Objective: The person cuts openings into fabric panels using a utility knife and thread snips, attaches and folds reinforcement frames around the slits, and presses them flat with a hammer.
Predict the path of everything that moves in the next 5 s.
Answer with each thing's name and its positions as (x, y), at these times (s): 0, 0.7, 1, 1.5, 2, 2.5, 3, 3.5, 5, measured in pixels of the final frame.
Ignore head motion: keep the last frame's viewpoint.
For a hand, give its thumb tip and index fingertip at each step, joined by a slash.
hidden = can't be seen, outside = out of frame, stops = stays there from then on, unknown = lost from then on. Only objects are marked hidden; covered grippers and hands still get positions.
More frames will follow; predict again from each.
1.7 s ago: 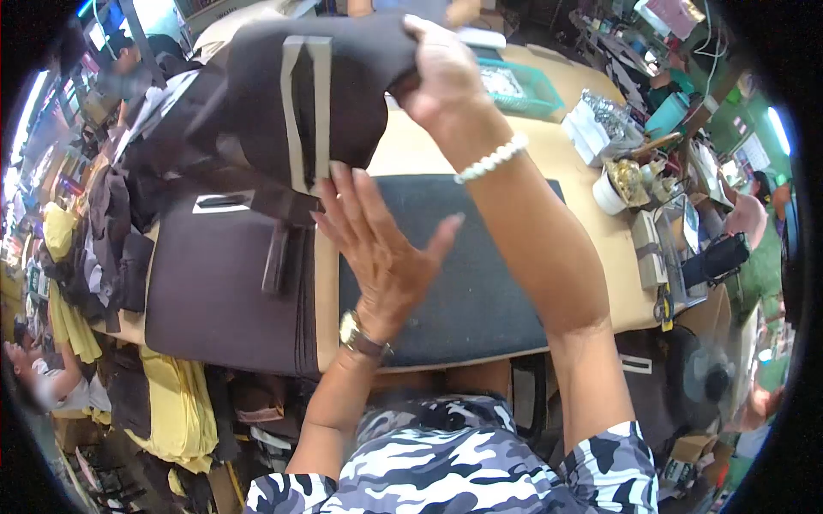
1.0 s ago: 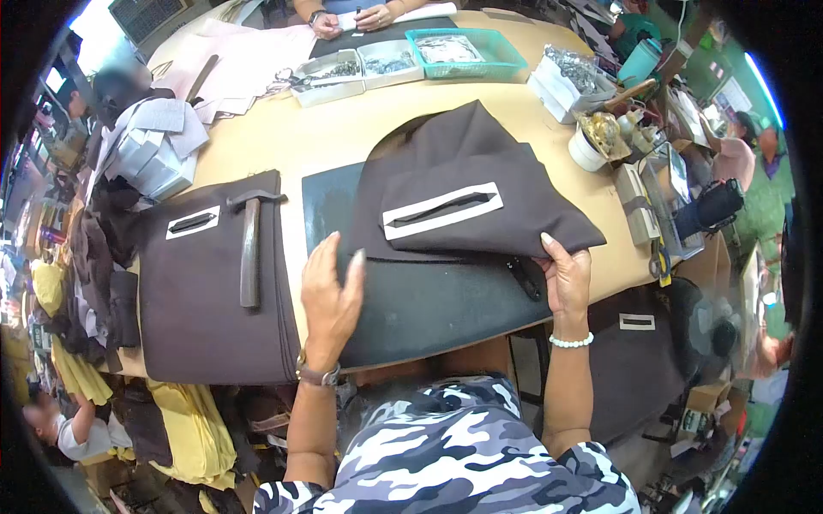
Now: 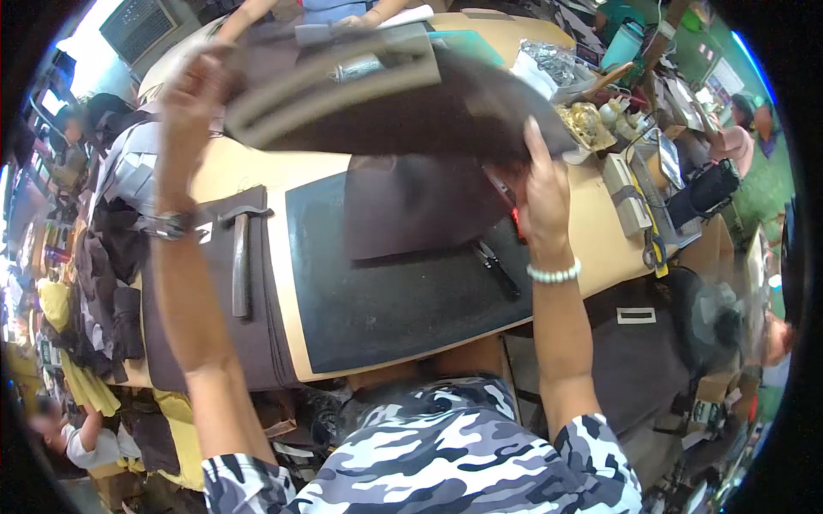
dark brown fabric panel with white frame: (405, 122) (402, 235) (399, 234) (408, 235) (406, 234) (402, 233) (393, 232) (388, 233) (377, 241)
left hand: (223, 72)/(229, 58) (333, 215)/(324, 205) (392, 269)/(386, 257) (415, 277)/(408, 278) (411, 287)/(406, 277) (407, 296)/(407, 285) (387, 308)/(384, 301) (368, 320)/(361, 315) (365, 304)/(360, 300)
right hand: (533, 123)/(512, 117) (533, 261)/(547, 269) (487, 240)/(488, 226) (438, 277)/(434, 260) (438, 277)/(422, 262) (436, 272)/(426, 251) (411, 282)/(400, 241) (383, 302)/(367, 265) (395, 284)/(391, 241)

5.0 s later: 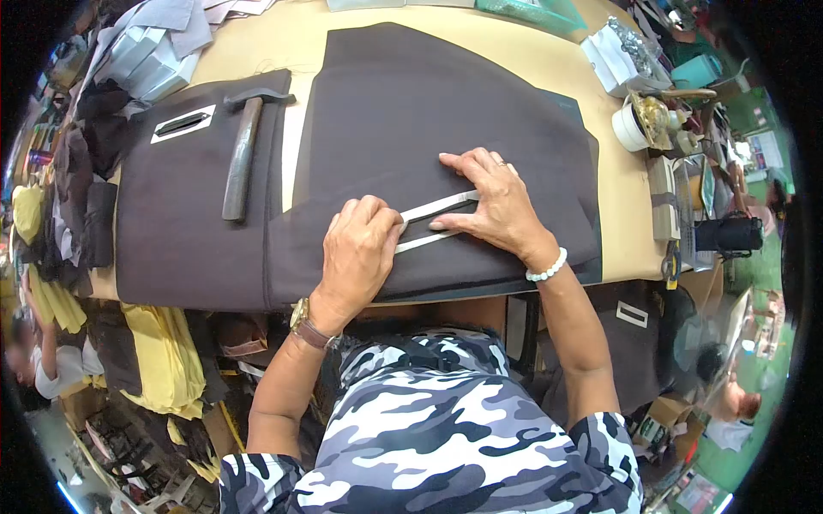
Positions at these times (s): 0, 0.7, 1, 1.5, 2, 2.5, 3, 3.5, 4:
left hand: (399, 229)/(394, 223) (397, 220)/(388, 218) (388, 223)/(381, 218) (382, 228)/(377, 223) (366, 226)/(364, 204) (374, 242)/(371, 193) (369, 252)/(357, 195) (364, 257)/(391, 225) (369, 257)/(369, 235)
right hand: (439, 213)/(447, 161) (465, 199)/(496, 150) (438, 207)/(446, 164) (414, 224)/(427, 147) (412, 213)/(424, 139) (442, 204)/(438, 142) (390, 231)/(425, 154) (425, 210)/(466, 152) (273, 176)/(279, 121)

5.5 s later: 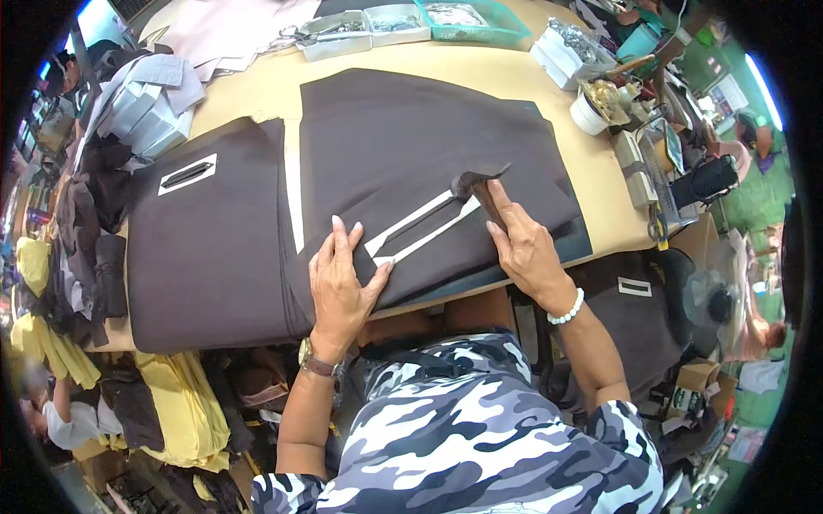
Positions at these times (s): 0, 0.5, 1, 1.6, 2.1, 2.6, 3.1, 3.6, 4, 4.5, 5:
dark brown fabric panel with white frame: (431, 177) (430, 179) (429, 165) (422, 160) (423, 176) (423, 171) (247, 184) (209, 469) (209, 271) (205, 243) (205, 247)
hammer: (486, 199) (439, 245) (374, 178) (241, 212) (251, 177) stops
left hand: (386, 264)/(337, 215) (395, 272)/(342, 214) (395, 274)/(348, 221) (394, 277)/(372, 241) (367, 259)/(340, 219) (284, 235)/(279, 224) (121, 367)/(119, 355) unknown
right hand: (493, 224)/(496, 174) (461, 268)/(450, 218) (363, 202)/(362, 166) (219, 191)/(224, 201) (365, 156)/(352, 133) (491, 120)/(490, 111) (330, 338)/(318, 326) (204, 459)/(172, 422) (254, 167)/(251, 142) (252, 132)/(259, 104) (254, 128)/(260, 101)

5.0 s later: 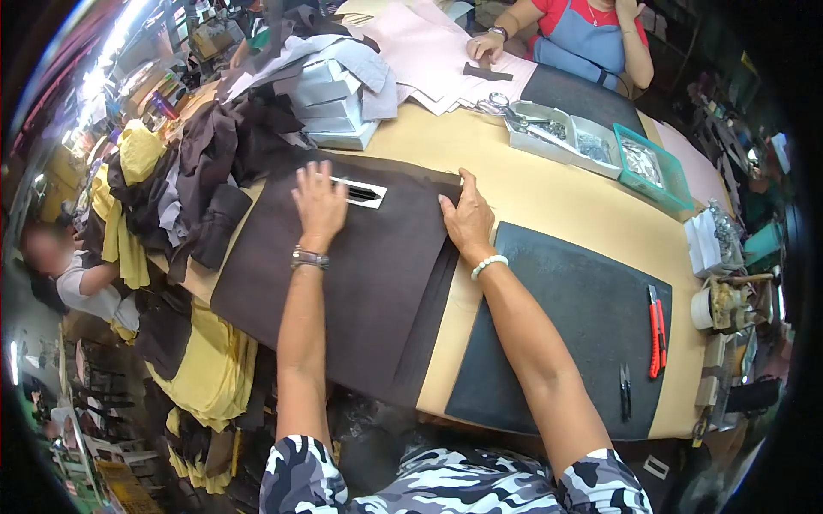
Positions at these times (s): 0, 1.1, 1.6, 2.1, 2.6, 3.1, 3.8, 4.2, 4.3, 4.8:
dark brown fabric panel with white frame: (345, 276) (340, 276) (369, 291) stops
dark brown fabric panel with white frame: (656, 484) (656, 484) (656, 484) outside outside outside hidden hidden outside (641, 400)
left hand: (347, 183)/(325, 164) (390, 194)/(376, 182) (374, 194)/(375, 180) (464, 196)/(458, 158) (644, 395)/(665, 365) outside outside outside outside (648, 392)/(655, 362)
right hand: (448, 195)/(465, 172) (458, 202)/(458, 199) (662, 368)/(690, 352) (641, 476)/(652, 486) (643, 490)/(649, 489) outside unknown

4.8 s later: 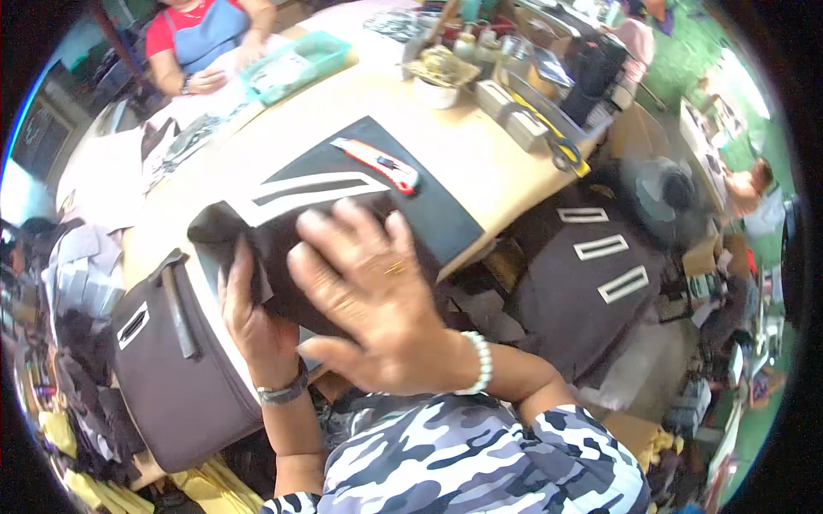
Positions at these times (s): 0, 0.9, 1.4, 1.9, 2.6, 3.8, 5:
dark brown fabric panel with white frame: (309, 251) (178, 459) (207, 366) (234, 315) (262, 308) (259, 303) (240, 309)
black thread snips: (391, 232) (391, 232) (391, 232) (391, 232) (378, 252) (380, 236) (383, 227)
red utility knife: (378, 164) (378, 164) (378, 164) (378, 164) (378, 164) (378, 164) (293, 231)
left hand: (242, 259)/(248, 226) (72, 457)/(67, 441) (122, 217)/(115, 198) (277, 250)/(256, 212) (418, 331)/(396, 288) (428, 305)/(414, 269) (307, 253)/(245, 222)
right hand: (308, 339)/(307, 243) (246, 456)/(215, 434) (309, 309)/(290, 250) (369, 258)/(382, 209) (393, 250)/(392, 237) (398, 238)/(395, 231) (316, 239)/(282, 219)

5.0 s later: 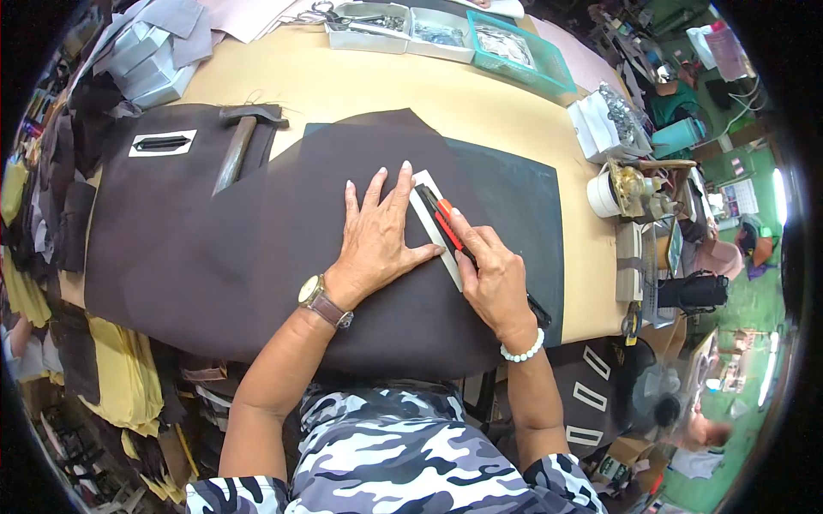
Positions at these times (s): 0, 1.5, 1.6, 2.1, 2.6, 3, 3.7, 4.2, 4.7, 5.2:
dark brown fabric panel with white frame: (328, 251) (313, 251) (314, 251) (369, 266) (374, 256) (377, 287) (379, 296) (381, 307) (381, 308) (410, 311)
black thread snips: (539, 312) (539, 312) (539, 312) (539, 312) (539, 312) (558, 274) (453, 286) (448, 285) (443, 285) (455, 307)
red utility knife: (447, 225) (481, 255) (487, 268) (539, 266) (545, 223) stops
left hand: (436, 251)/(404, 166) (438, 252)/(406, 170) (437, 252)/(405, 170) (406, 211)/(362, 132) (308, 145)/(291, 144) (367, 192)/(352, 200) (419, 231)/(381, 232) (424, 251)/(419, 244) (421, 251)/(421, 248) (431, 261)/(434, 260)
right hand: (463, 253)/(455, 209) (496, 281)/(484, 246) (503, 296)/(490, 257) (537, 279)/(545, 255) (542, 276)/(555, 262) (553, 275)/(553, 267) (462, 279)/(455, 270) (455, 272)/(454, 271) (447, 275)/(451, 276) (461, 306)/(459, 306)

